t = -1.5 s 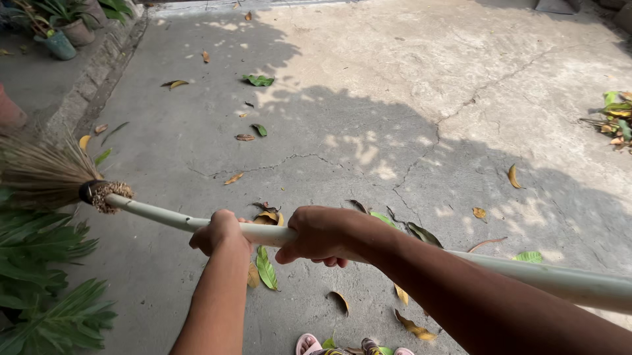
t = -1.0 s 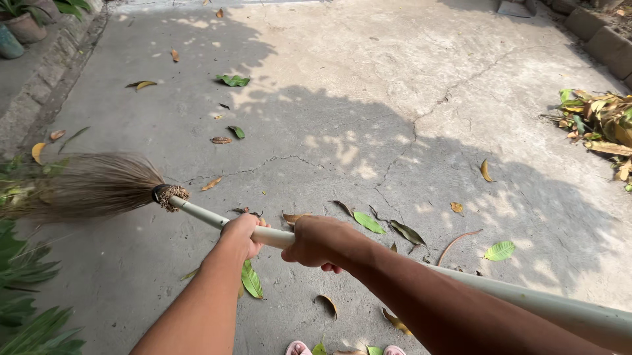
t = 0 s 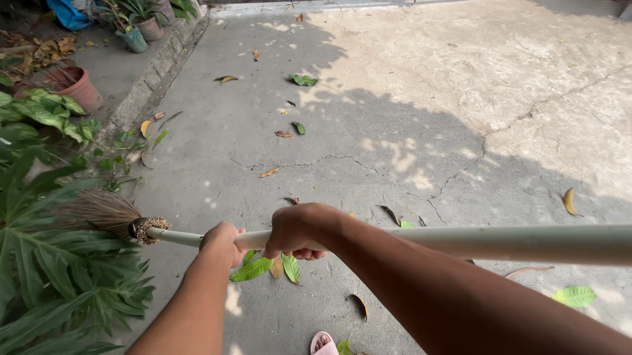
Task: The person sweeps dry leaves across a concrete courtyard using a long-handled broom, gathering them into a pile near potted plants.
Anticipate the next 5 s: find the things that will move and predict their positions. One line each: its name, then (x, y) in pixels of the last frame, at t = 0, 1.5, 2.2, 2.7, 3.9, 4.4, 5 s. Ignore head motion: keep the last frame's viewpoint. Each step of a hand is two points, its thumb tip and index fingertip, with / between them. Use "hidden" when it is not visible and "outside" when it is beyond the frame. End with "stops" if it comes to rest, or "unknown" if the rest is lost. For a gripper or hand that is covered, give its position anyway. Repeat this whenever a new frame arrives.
long-handled stick broom: (249, 240) (314, 183) (286, 207) (291, 156) (225, 139) (146, 188) (182, 211)
left hand: (230, 228)/(223, 237) (305, 169)/(293, 173) (275, 197)/(269, 204) (282, 139)/(260, 144) (226, 126)/(212, 124) (150, 177)/(131, 180) (193, 189)/(187, 186)
right hand: (271, 257)/(290, 254) (329, 199)/(349, 210) (294, 212)/(313, 222) (299, 164)/(313, 187) (222, 144)/(227, 172) (137, 186)/(143, 212) (158, 224)/(174, 254)

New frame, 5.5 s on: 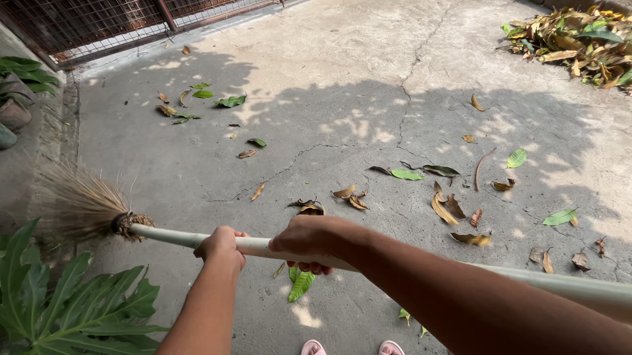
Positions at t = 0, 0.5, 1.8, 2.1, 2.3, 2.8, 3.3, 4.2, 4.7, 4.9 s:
long-handled stick broom: (253, 246) (282, 221) (313, 163) (303, 109) (249, 92) (230, 118) (256, 85) (202, 118) (154, 58) (122, 47)
left hand: (230, 236)/(208, 251) (274, 210)/(245, 218) (315, 155)/(296, 155) (300, 94)/(275, 99) (245, 81)/(224, 83) (233, 121)/(226, 125) (270, 77)/(262, 81) (230, 117)/(233, 114) (173, 51)/(173, 52) (132, 43)/(129, 46)
right hand: (273, 247)/(296, 266) (297, 233)/(316, 249) (323, 171)/(334, 191) (311, 116)/(321, 133) (256, 89)/(268, 109) (223, 97)/(236, 114) (237, 77)/(246, 96) (165, 108)/(166, 126) (123, 48)/(135, 69) (100, 38)/(115, 57)

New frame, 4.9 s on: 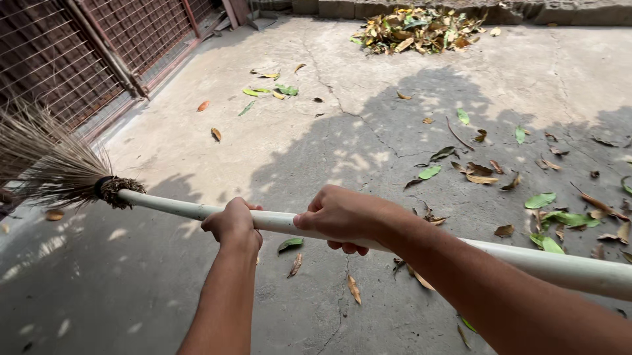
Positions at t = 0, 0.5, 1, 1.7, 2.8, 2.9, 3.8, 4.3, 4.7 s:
long-handled stick broom: (267, 221) (249, 255) (287, 173) (166, 159) (260, 77) (276, 75) (356, 59) (376, 62) (368, 47)
left hand: (243, 208)/(211, 221) (240, 247)/(227, 271) (271, 165)/(245, 177) (151, 176)/(151, 196) (258, 72)/(247, 78) (273, 73)/(261, 80) (354, 56)/(337, 64) (377, 68)/(362, 81) (373, 48)/(359, 54)
right hand: (298, 223)/(315, 235) (265, 244)/(286, 250) (308, 170)/(322, 183) (172, 129)/(193, 133) (255, 66)/(266, 83) (276, 63)/(288, 79) (359, 49)/(366, 63) (386, 40)/(395, 47) (359, 46)/(369, 49)

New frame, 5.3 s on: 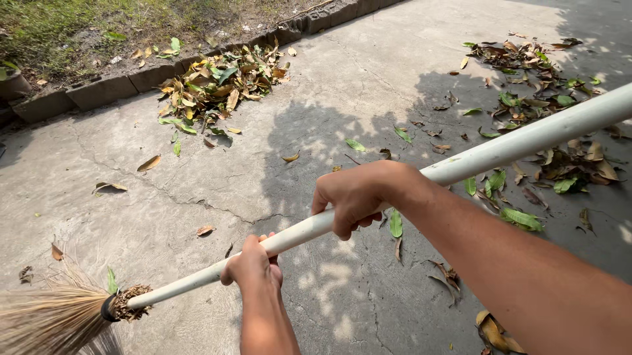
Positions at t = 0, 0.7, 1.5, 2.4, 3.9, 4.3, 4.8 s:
long-handled stick broom: (280, 242) (340, 218) outside outside hidden hidden outside
left hand: (256, 240)/(233, 267) (318, 203)/(285, 216) (417, 301)/(343, 299) outside outside unknown
right hand: (349, 238)/(331, 230) (424, 248)/(393, 231) outside outside unknown

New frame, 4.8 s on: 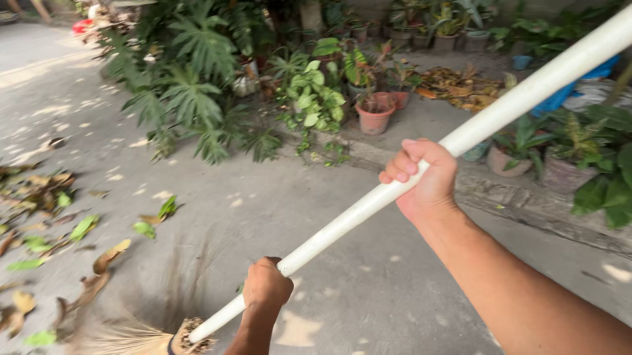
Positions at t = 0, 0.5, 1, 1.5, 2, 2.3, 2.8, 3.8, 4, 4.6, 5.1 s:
long-handled stick broom: (296, 259) (368, 249) (517, 288) (458, 300) (618, 250) (523, 332) (546, 277) (533, 92) (464, 68) (425, 54) (431, 79)
left hand: (287, 278)/(283, 262) (345, 257)/(353, 248) (469, 286)/(470, 265) (421, 306)/(428, 285) (578, 262)/(589, 245) (492, 344)/(478, 316) (516, 290)/(522, 276) (510, 105)/(519, 99) (450, 88)/(457, 81) (415, 70)/(413, 67) (421, 100)/(416, 97)
right hand: (411, 142)/(424, 158) outside outside outside outside outside outside outside outside outside (492, 26)/(494, 28)

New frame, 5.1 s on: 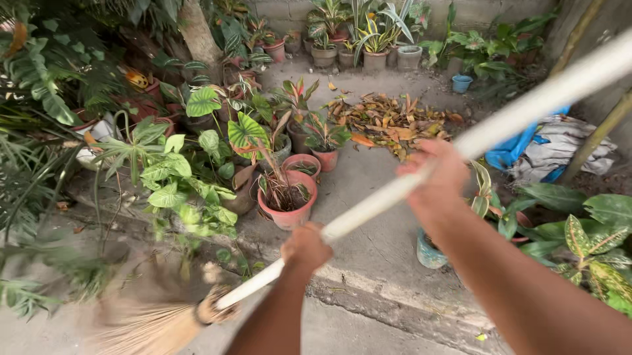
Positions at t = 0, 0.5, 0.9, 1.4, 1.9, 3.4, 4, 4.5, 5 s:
long-handled stick broom: (338, 228) (350, 176) (323, 220) (295, 233) (328, 313) (350, 300) (398, 201) (426, 170) (381, 214)
left hand: (329, 251)/(320, 239) (342, 193)/(342, 180) (315, 231)/(309, 219) (293, 250)/(287, 240) (305, 341)/(306, 328) (323, 307)/(328, 280) (381, 210)/(384, 202) (411, 185)/(406, 179) (360, 235)/(355, 221)
right hand: (427, 146)/(431, 149) (458, 105)/(449, 120) (415, 159)/(418, 165) (370, 137)/(376, 144) (455, 205)/(466, 216) (483, 246)/(487, 252) (560, 114)/(564, 131) (570, 95)/(574, 113) (465, 151)/(476, 161)

